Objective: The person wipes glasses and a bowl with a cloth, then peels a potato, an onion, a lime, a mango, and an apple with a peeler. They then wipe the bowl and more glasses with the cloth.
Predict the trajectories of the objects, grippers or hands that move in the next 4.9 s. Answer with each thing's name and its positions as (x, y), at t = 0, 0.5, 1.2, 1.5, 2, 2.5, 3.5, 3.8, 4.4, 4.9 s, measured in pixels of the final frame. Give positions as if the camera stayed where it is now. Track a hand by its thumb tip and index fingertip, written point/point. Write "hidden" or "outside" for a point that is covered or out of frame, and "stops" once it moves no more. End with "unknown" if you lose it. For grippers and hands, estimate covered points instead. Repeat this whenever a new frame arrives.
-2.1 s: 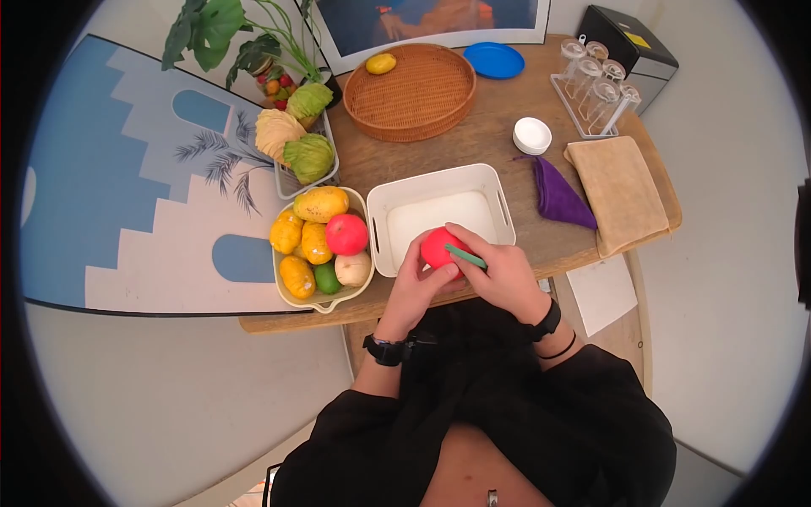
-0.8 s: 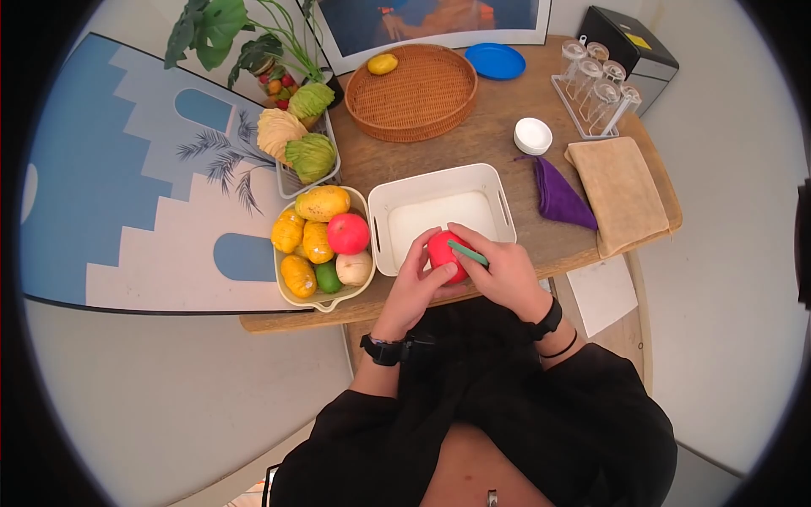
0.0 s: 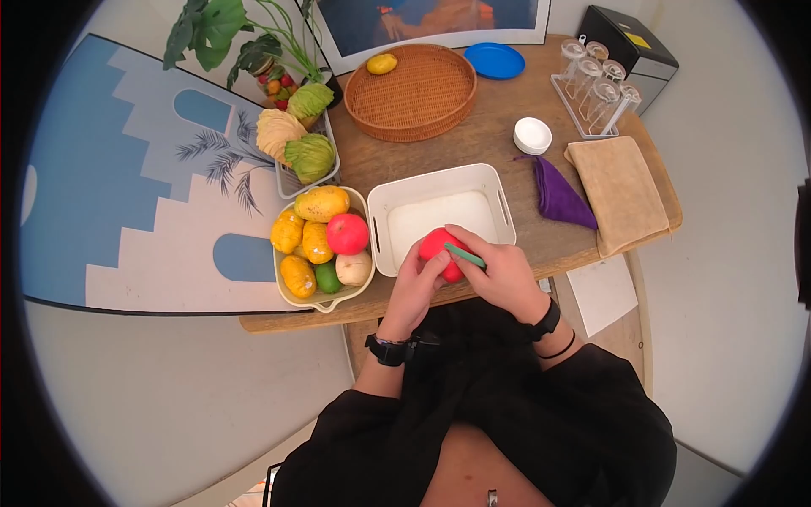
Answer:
left hand: (448, 259)/(437, 231) (452, 264)/(438, 230) (428, 241)/(441, 230) (448, 255)/(439, 228) (461, 280)/(444, 227) (441, 252)/(442, 231) (444, 253)/(447, 236) (438, 247)/(444, 230) (458, 264)/(442, 226) (466, 272)/(448, 229)

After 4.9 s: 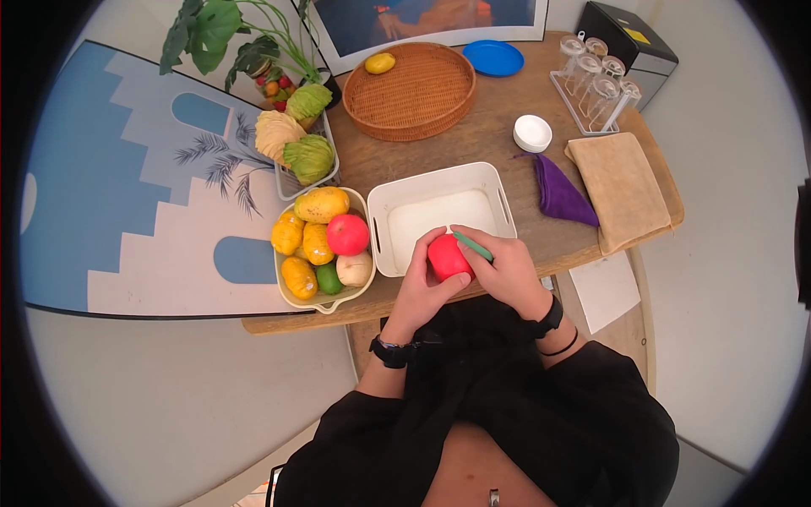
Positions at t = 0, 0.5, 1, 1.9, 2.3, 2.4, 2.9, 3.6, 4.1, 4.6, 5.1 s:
left hand: (466, 272)/(448, 229) (432, 243)/(441, 236) (469, 272)/(434, 228) (463, 278)/(430, 219) (448, 263)/(432, 222) (440, 254)/(429, 222) (448, 259)/(443, 229) (447, 255)/(449, 238) (443, 255)/(447, 231) (439, 259)/(440, 227) (435, 251)/(440, 228)

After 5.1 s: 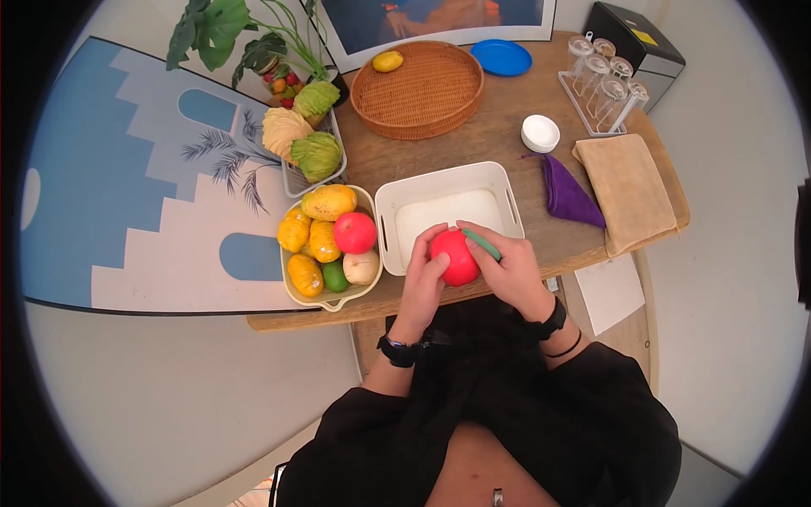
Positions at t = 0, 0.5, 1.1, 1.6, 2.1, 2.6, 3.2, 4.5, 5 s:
red apple: (455, 257) (451, 256) (454, 263) (461, 267) (435, 256) (448, 252) (434, 233) (328, 274) (330, 280)
green peeler: (482, 243) (477, 249) (480, 245) (481, 241) (490, 227) (496, 222) (502, 225) (502, 219) (517, 200)
left hand: (443, 250)/(448, 227) (452, 257)/(446, 227) (461, 267)/(449, 230) (480, 291)/(458, 233) (399, 235)/(446, 235) (467, 284)/(440, 225) (452, 253)/(421, 208) (352, 275)/(312, 240) (425, 159)/(413, 125)
right hand: (470, 247)/(462, 225) (468, 247)/(458, 223) (471, 251)/(463, 230) (471, 246)/(462, 226) (480, 236)/(475, 213) (483, 227)/(478, 215) (491, 227)/(485, 218) (491, 222)/(490, 217) (509, 204)/(500, 215)

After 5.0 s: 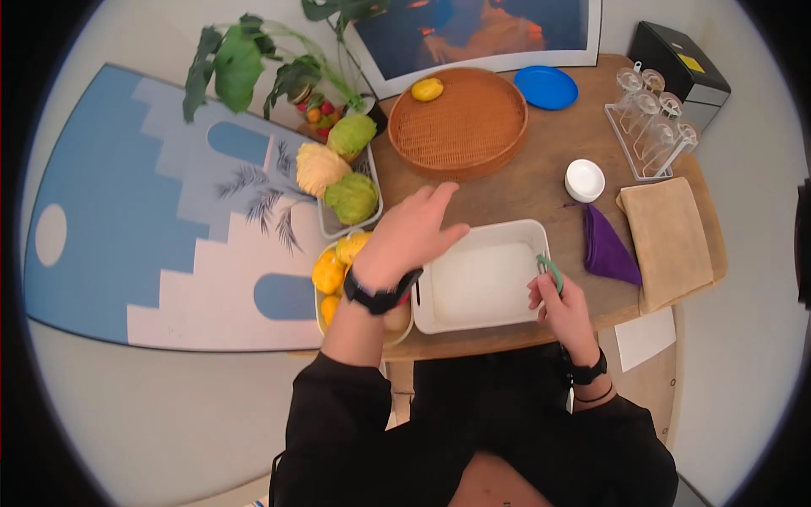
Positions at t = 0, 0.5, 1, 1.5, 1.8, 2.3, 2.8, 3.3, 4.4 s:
green peeler: (551, 271) (616, 293) (647, 280) (631, 276) (622, 257) (528, 332) (481, 362) (492, 340) (489, 337)
yellow potato: (427, 89) (427, 89) (430, 92) (460, 118) (504, 126) (473, 316) (465, 310) (471, 320) (478, 310)
left hand: (459, 229)/(448, 188) (440, 110)/(426, 88) (444, 103)/(425, 79) (464, 127)/(461, 107) (512, 145)/(503, 114) (501, 348)/(478, 289) (438, 310)/(464, 302) (448, 319)/(470, 296) (451, 303)/(473, 286)
right hand: (543, 276)/(533, 285) (609, 294)/(596, 308) (655, 271)/(631, 284) (635, 267)/(611, 282) (619, 254)/(598, 265) (521, 342)/(516, 330) (477, 369)/(478, 328) (486, 347)/(486, 304) (485, 344)/(486, 300)

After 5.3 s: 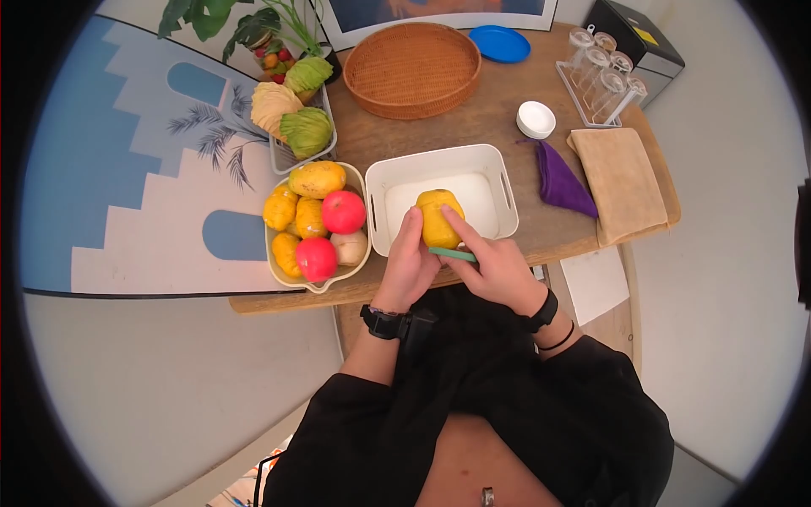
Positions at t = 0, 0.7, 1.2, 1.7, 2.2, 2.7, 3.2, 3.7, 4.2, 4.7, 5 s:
green peeler: (454, 253) (464, 232) (472, 223) (462, 237) (472, 211) (451, 258) (474, 218) (453, 262) (473, 214) (453, 263) (469, 228)
yellow potato: (440, 218) (434, 230) (442, 241) (432, 225) (443, 248) (437, 220) (443, 251) (437, 224) (443, 256) (437, 222) (442, 236)
left hand: (408, 208)/(443, 201) (404, 216)/(443, 213) (415, 222)/(444, 210) (409, 214)/(443, 205) (407, 221)/(444, 212) (406, 212)/(446, 204) (415, 230)/(445, 217) (411, 215)/(439, 205) (417, 231)/(448, 221) (410, 215)/(445, 208) (414, 221)/(442, 209)
right hand: (451, 260)/(446, 207) (453, 243)/(448, 204) (461, 231)/(455, 193) (456, 245)/(451, 203) (461, 222)/(455, 182) (450, 260)/(446, 212) (464, 227)/(457, 185) (453, 266)/(446, 215) (461, 225)/(453, 197) (452, 266)/(446, 218) (459, 237)/(457, 193)

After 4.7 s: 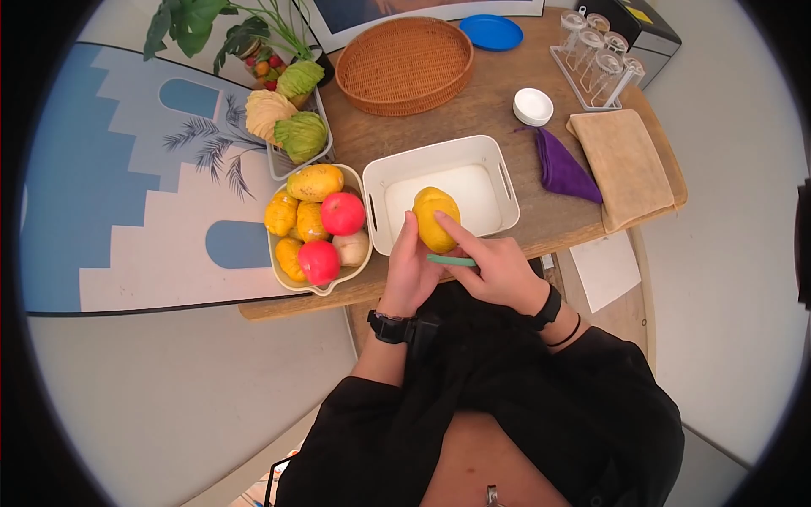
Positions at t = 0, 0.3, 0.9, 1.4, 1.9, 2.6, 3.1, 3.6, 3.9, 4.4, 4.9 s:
green peeler: (451, 260) (466, 223) (449, 254) (470, 199) (452, 256) (471, 207) (458, 223) (470, 210) (449, 249) (463, 200) (451, 249)
yellow potato: (435, 218) (440, 233) (436, 219) (442, 241) (429, 216) (433, 224) (438, 232) (434, 231) (432, 228) (437, 245) (432, 221)
left hand: (407, 213)/(442, 203) (411, 219)/(439, 205) (411, 214)/(439, 203) (415, 231)/(432, 202) (404, 215)/(426, 197) (411, 221)/(434, 200) (414, 224)/(431, 198) (416, 222)/(441, 206) (405, 214)/(434, 204) (407, 220)/(434, 208) (401, 214)/(425, 200)
right hand: (451, 263)/(441, 214) (457, 232)/(451, 188) (450, 258)/(438, 210) (460, 209)/(450, 185) (453, 256)/(434, 216) (462, 220)/(452, 188) (455, 231)/(443, 185) (459, 225)/(447, 192) (447, 255)/(432, 210) (453, 213)/(440, 192) (450, 255)/(436, 208)

